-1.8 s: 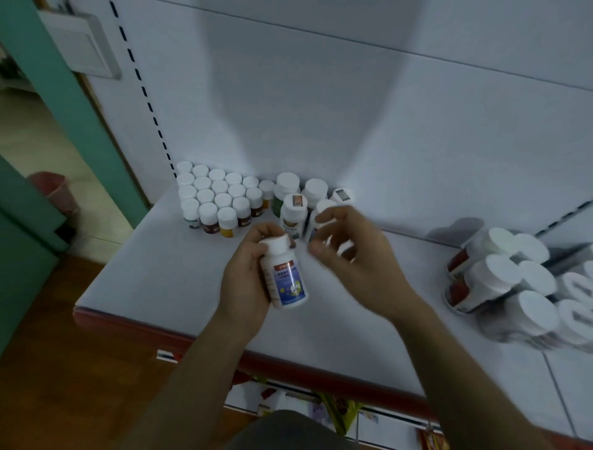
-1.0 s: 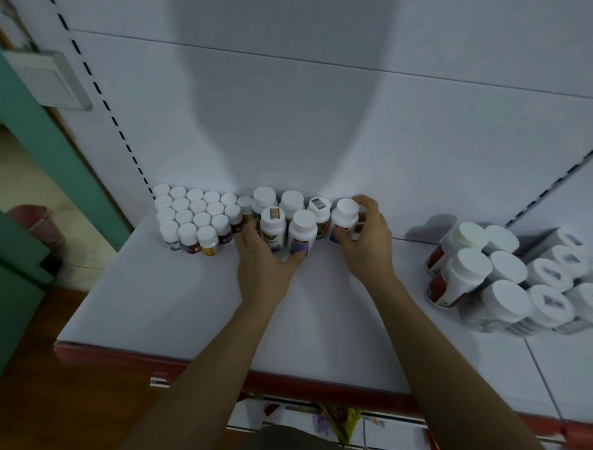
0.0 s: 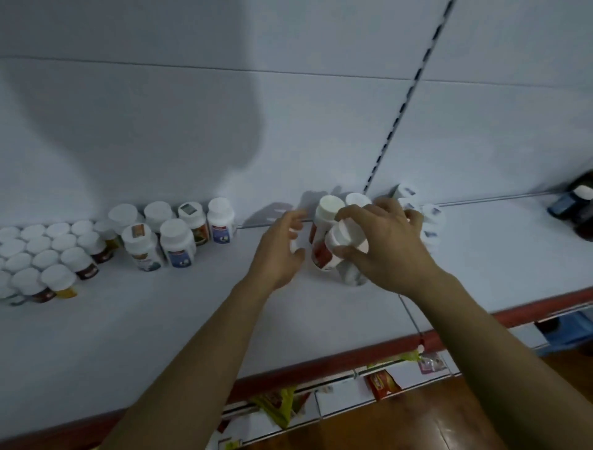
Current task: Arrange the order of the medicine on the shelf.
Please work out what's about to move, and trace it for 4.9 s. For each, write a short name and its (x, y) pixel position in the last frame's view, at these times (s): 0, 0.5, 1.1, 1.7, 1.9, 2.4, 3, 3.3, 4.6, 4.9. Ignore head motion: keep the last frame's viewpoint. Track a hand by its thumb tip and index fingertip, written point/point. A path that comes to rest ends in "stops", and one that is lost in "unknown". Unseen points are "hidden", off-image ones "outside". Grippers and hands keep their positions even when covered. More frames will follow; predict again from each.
red-label bottle with cream cap: (326, 215) (348, 224) outside outside outside outside outside outside hidden hidden
red-label bottle with white cap: (335, 245) (510, 255) outside outside outside outside outside outside hidden hidden
small bottle with orange and green label: hidden hidden hidden hidden hidden hidden hidden hidden outside (520, 310)
left hand: (306, 249)/(305, 217) (367, 236)/(344, 210) outside outside outside outside outside outside outside outside
right hand: (334, 248)/(339, 216) (521, 257)/(545, 241) outside outside outside outside outside outside outside (555, 297)/(570, 298)

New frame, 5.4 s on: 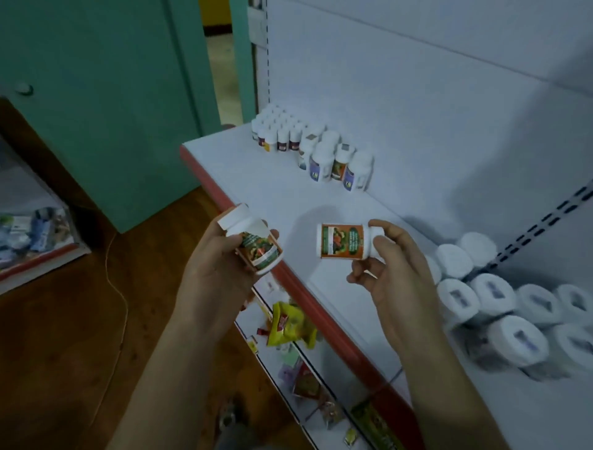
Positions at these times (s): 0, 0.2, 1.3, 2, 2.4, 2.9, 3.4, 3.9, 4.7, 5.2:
small bottle with orange and green label: (282, 240) (269, 184) (274, 177) (314, 174) (377, 183) (371, 183) (372, 183) (372, 183) (372, 183) hidden
small bottle with orange and green label: (349, 241) (347, 203) (335, 172) (335, 172) (335, 172) (335, 172) (335, 172) (335, 172) (335, 172) hidden
large white bottle with plain cap: (417, 278) (417, 278) (417, 278) (417, 278) (417, 278) (417, 278) (417, 278) (417, 278) (438, 260) hidden
large white bottle with plain cap: (476, 250) (476, 250) (476, 250) (476, 250) (476, 250) (476, 250) (476, 250) (509, 263) outside hidden
right hand: (374, 242)/(365, 229) (364, 198)/(360, 187) (333, 164)/(341, 143) (319, 163)/(323, 152) (378, 178)/(389, 165) (374, 179)/(380, 166) (375, 181)/(378, 168) (417, 211)/(439, 203) outside unknown

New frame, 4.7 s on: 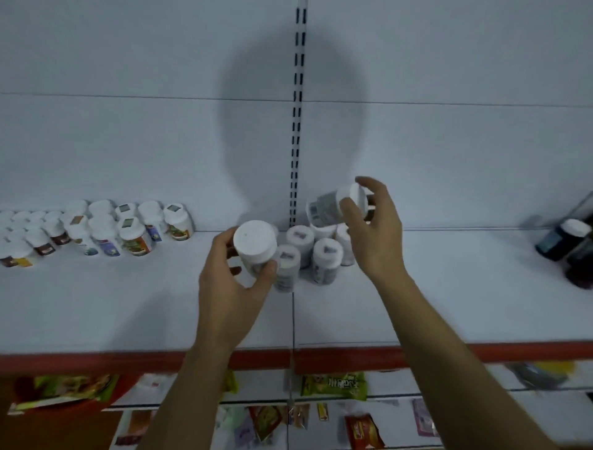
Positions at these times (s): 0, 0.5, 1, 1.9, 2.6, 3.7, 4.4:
large white bottle with plain cap: (256, 246) outside outside (543, 224) (545, 210) hidden outside
large white bottle with plain cap: (337, 206) outside outside outside (524, 215) stops
left hand: (274, 260)/(244, 227) outside/(583, 240) outside (561, 229)/(537, 201) (551, 219)/(552, 204) outside outside
right hand: (346, 200)/(355, 180) outside outside outside outside outside outside

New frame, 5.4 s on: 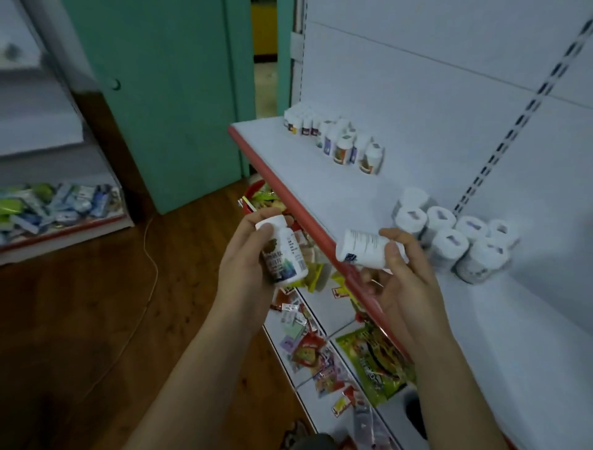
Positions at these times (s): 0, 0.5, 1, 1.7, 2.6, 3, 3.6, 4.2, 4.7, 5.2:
small white bottle with teal label: (282, 250) (277, 140) (301, 130) (295, 135) (301, 129) (306, 127) (317, 139) stops
small white bottle with teal label: (371, 251) (337, 162) (334, 144) (346, 148) (342, 128) (342, 128) (353, 152) (352, 154) (352, 154) hidden
large white bottle with plain cap: (411, 201) (411, 201) (411, 201) (411, 201) (411, 201) (411, 201) (411, 201) (411, 201) (414, 207) (576, 322)
large white bottle with sticker on cap: (409, 223) (409, 223) (409, 223) (409, 223) (409, 223) (409, 223) (409, 223) (410, 227) (411, 232) outside
left hand: (273, 227)/(284, 216) (278, 133)/(282, 128) (309, 131)/(314, 126) (304, 146)/(311, 134) (300, 154)/(309, 142) (298, 154)/(306, 148) (314, 154)/(319, 136) (306, 165)/(304, 162) (407, 223)/(426, 198) (580, 357)/outside
right hand: (381, 247)/(375, 235) (357, 156)/(331, 169) (349, 141)/(350, 147) (353, 152)/(360, 141) (309, 138)/(312, 127) (315, 130)/(318, 121) (342, 158)/(363, 155) (380, 180)/(398, 172) (398, 216)/(432, 214) outside

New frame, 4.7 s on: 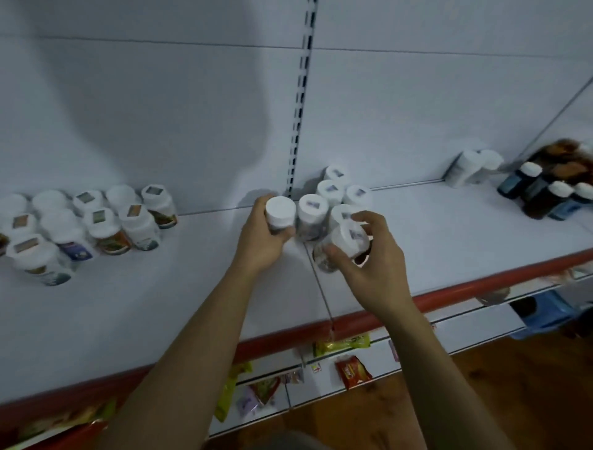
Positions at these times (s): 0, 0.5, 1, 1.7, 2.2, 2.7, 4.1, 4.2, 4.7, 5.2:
large white bottle with plain cap: (280, 215) (498, 208) (480, 176) (466, 176) (457, 176) stops
large white bottle with sticker on cap: (340, 245) (560, 251) (544, 203) (501, 177) (494, 178) stops
white bottle with green label: hidden outside outside outside outside outside (20, 406) outside outside outside
small bottle with orange and green label: hidden hidden outside outside outside outside (141, 272) (116, 268) (82, 261) (55, 261)
left hand: (296, 234)/(276, 198) (496, 223)/(493, 189) (489, 186)/(477, 164) (568, 162)/(547, 154) outside outside (28, 421)/outside outside outside outside
right hand: (327, 247)/(350, 219) outside/(582, 246) (570, 195)/(581, 180) outside outside outside (151, 243)/(133, 232) (116, 251)/(93, 238) (79, 251)/(48, 244) (21, 249)/(19, 219)

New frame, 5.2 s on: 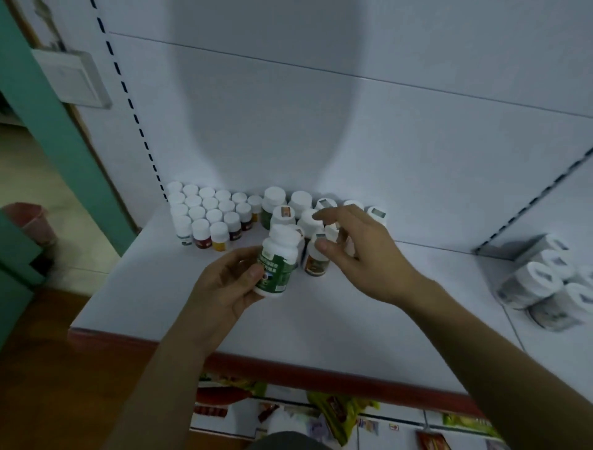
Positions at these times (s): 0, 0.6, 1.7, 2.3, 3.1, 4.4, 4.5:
white bottle with green label: (276, 261) (360, 247) (347, 255) (347, 255) hidden hidden hidden
large white bottle with sticker on cap: (527, 285) (527, 285) (527, 285) (527, 285) outside hidden hidden
large white bottle with sticker on cap: (562, 307) (562, 307) (562, 307) outside outside hidden hidden
left hand: (259, 269)/(264, 249) (310, 266)/(276, 223) (299, 276)/(275, 261) (527, 322)/(490, 271) outside outside outside
right hand: (319, 241)/(316, 215) (362, 242)/(358, 222) (401, 285)/(415, 261) (581, 312)/outside outside outside outside

